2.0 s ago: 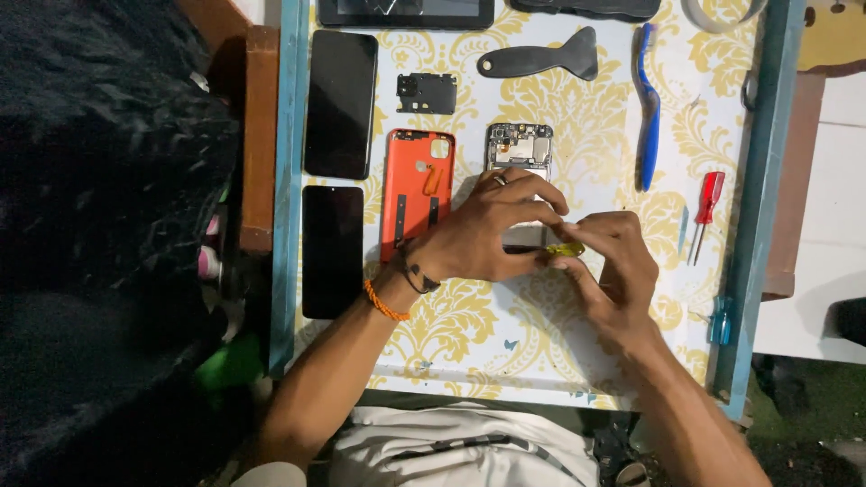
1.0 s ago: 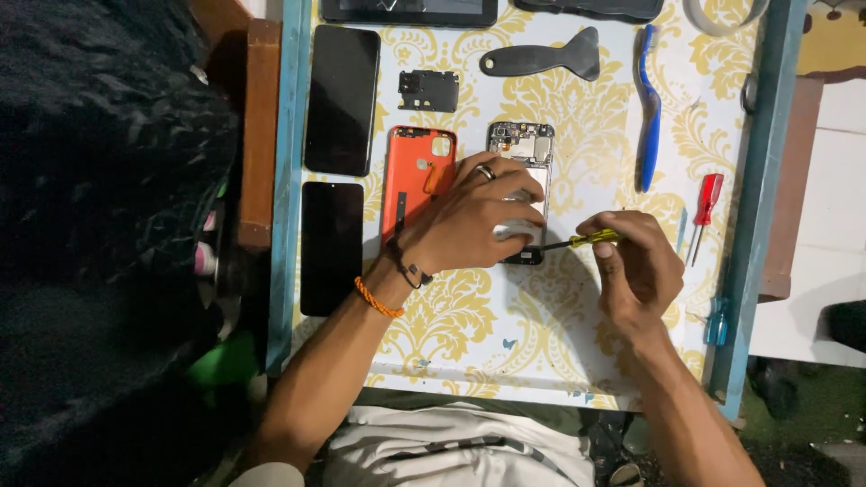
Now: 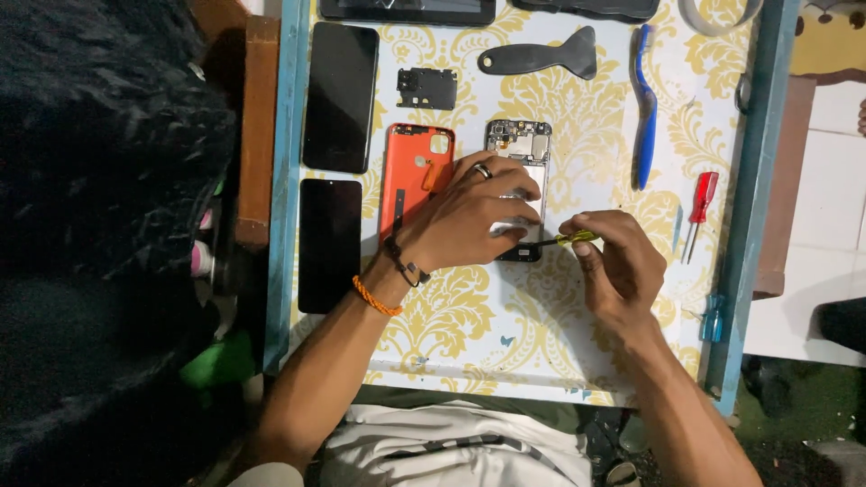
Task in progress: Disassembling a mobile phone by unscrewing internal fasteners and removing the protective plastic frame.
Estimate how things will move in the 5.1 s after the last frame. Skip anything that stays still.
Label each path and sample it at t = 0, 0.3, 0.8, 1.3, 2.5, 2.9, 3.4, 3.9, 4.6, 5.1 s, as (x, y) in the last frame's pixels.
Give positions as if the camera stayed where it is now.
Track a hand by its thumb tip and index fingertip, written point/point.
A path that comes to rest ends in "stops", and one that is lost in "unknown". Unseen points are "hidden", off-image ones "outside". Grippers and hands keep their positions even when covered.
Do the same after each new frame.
yellow-handled screwdriver: (570, 238) (568, 238) (567, 238) (558, 244) (567, 244) (580, 238) (569, 248) (565, 248) (561, 258) (560, 256)
left hand: (524, 231)/(531, 224) (520, 245)/(532, 224) (521, 245)/(532, 223) (523, 245)/(532, 223) (524, 246)/(528, 232) (533, 244)/(522, 243) (523, 247)/(525, 238) (517, 250)/(524, 238) stops
right hand: (576, 240)/(577, 218) (577, 241)/(579, 217) (579, 240)/(578, 218) (567, 246)/(565, 230) (583, 246)/(579, 226) (600, 240)/(600, 219) (581, 244)/(577, 227) (577, 245)/(576, 229) (569, 258)/(573, 248) (577, 256)/(564, 245)

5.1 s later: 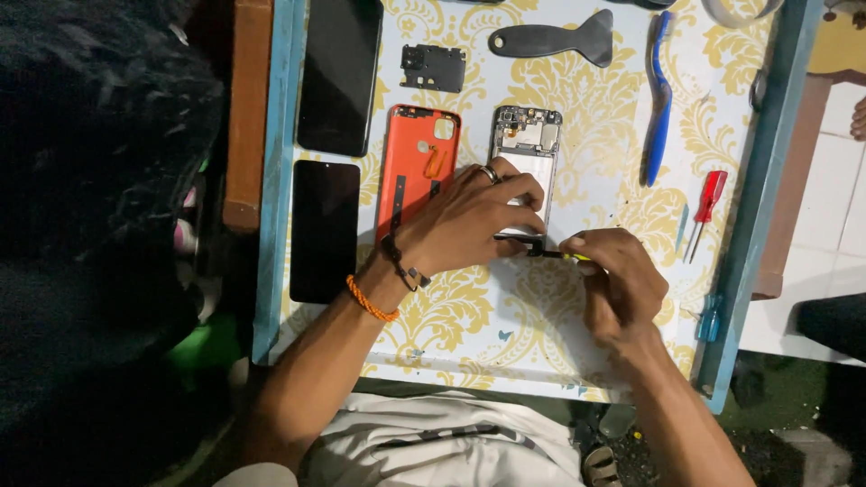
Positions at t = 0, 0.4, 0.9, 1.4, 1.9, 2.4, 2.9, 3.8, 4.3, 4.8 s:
right hand: (587, 257)/(574, 244) (580, 263)/(587, 242) (577, 256)/(581, 253) (580, 278)/(574, 246) (567, 268)/(571, 241) (565, 259)/(574, 244) (571, 261)/(575, 246) (571, 262)/(573, 249) (581, 260)/(578, 251) (587, 261)/(585, 242)

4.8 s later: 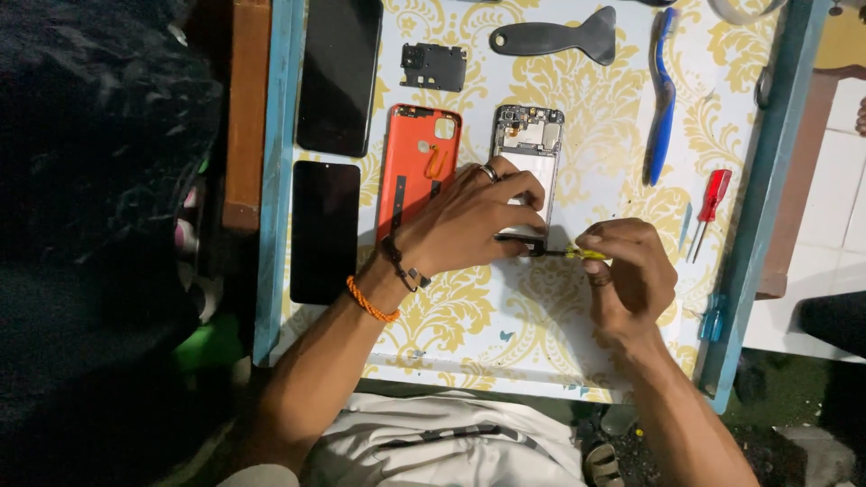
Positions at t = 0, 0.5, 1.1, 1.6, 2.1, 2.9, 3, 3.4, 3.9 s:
yellow-handled screwdriver: (578, 253) (573, 245) (566, 251) (570, 243) (576, 242) (575, 241) (573, 241) (573, 242) (560, 248)
left hand: (523, 251)/(531, 237) (508, 249)/(512, 227) (516, 247)/(517, 231) (515, 242)/(517, 227) (512, 241)/(517, 228) (510, 240)/(515, 227) (510, 241)/(516, 226) stops
right hand: (589, 259)/(588, 240) (592, 256)/(585, 236) (583, 254)/(573, 237) (571, 246)/(577, 225) (585, 245)/(588, 223) (586, 244)/(586, 223) (583, 245)/(583, 225) (584, 243)/(585, 225) (570, 248)/(569, 233)

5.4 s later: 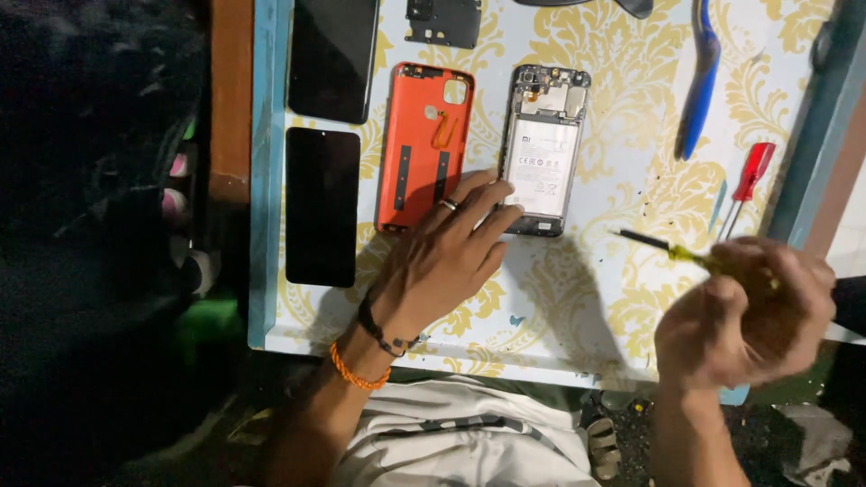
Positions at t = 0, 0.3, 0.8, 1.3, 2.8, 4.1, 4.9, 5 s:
yellow-handled screwdriver: (687, 256) (611, 312) (546, 276) (544, 261) hidden hidden (552, 252) (546, 255)
left hand: (503, 240)/(518, 210) (496, 231)/(505, 199) (493, 229)/(501, 198) (486, 224)/(496, 196) (499, 235)/(508, 208) (538, 249)/(532, 236) (546, 255)/(541, 239) (551, 262)/(548, 237)
right hand: (729, 275)/(777, 259) (639, 351)/(685, 331) (556, 306)/(572, 296) (553, 281)/(572, 267) (527, 249)/(524, 236) (521, 263)/(518, 244) (535, 271)/(557, 225) (526, 265)/(555, 229)

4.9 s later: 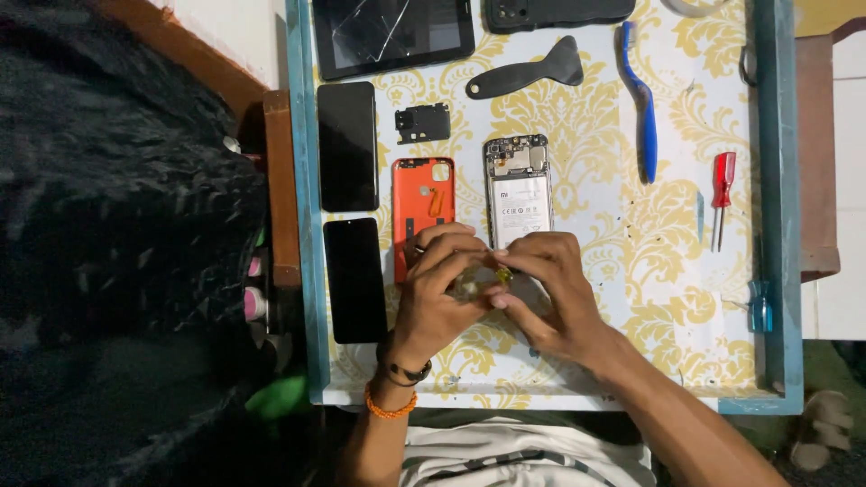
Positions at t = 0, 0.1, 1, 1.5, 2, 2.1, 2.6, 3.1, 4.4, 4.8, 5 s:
yellow-handled screwdriver: (503, 273) (503, 278) (499, 284) (503, 286) (504, 281) (503, 283) (503, 279) (500, 283) (540, 240) (720, 203) (754, 206)
left hand: (507, 279)/(496, 265) (511, 283)/(500, 263) (516, 285)/(502, 268) (504, 288)/(494, 276) (499, 296)/(507, 267) (497, 288)/(501, 278) (507, 292)/(508, 267) (516, 292)/(502, 269) (500, 260)/(494, 260) (558, 254)/(557, 247) (602, 238)/(603, 236)
right hand: (497, 293)/(498, 250) (493, 291)/(501, 254) (491, 296)/(502, 262) (517, 283)/(500, 256) (504, 287)/(506, 259) (508, 285)/(503, 260) (503, 287)/(508, 255) (493, 291)/(501, 266) (550, 230)/(567, 211) (774, 198)/(809, 190) (810, 204)/(863, 197)

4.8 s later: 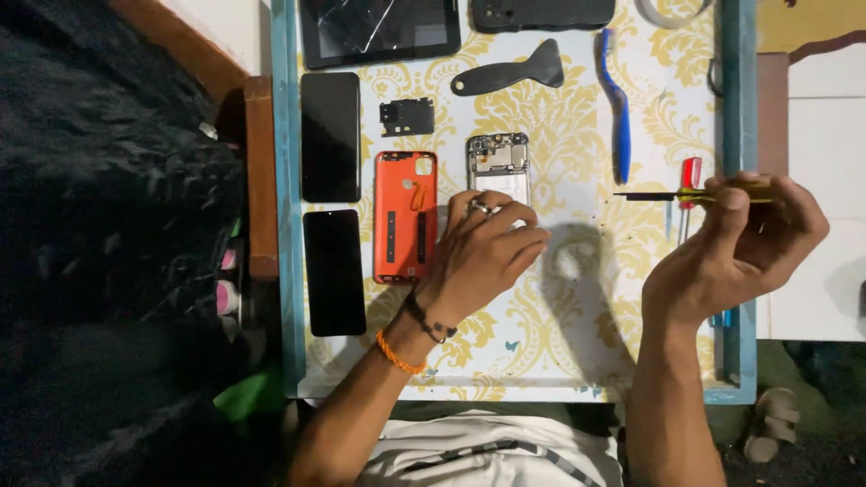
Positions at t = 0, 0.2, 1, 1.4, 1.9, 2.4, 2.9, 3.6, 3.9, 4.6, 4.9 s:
yellow-handled screwdriver: (690, 196) (720, 200) (633, 210) (502, 246) (496, 244) (492, 244) (494, 250) (469, 251) (454, 245) (480, 250) (480, 243)
left hand: (541, 245)/(540, 239) (582, 231)/(583, 230) (511, 203)/(518, 190) (466, 217)/(469, 195) (463, 216)/(464, 198) (463, 220)/(465, 198) (462, 218)/(462, 200) (459, 220)/(460, 200) (455, 237)/(458, 231) (486, 257)/(478, 241) (470, 250)/(473, 247)
right hand: (738, 191)/(768, 184) (769, 198)/(813, 192) (649, 210)/(690, 192) (503, 250)/(512, 228) (501, 246)/(511, 226) (497, 244)/(505, 225) (492, 256)/(508, 236) (475, 276)/(474, 243) (474, 258)/(463, 239) (475, 258)/(472, 237) (487, 249)/(478, 224)

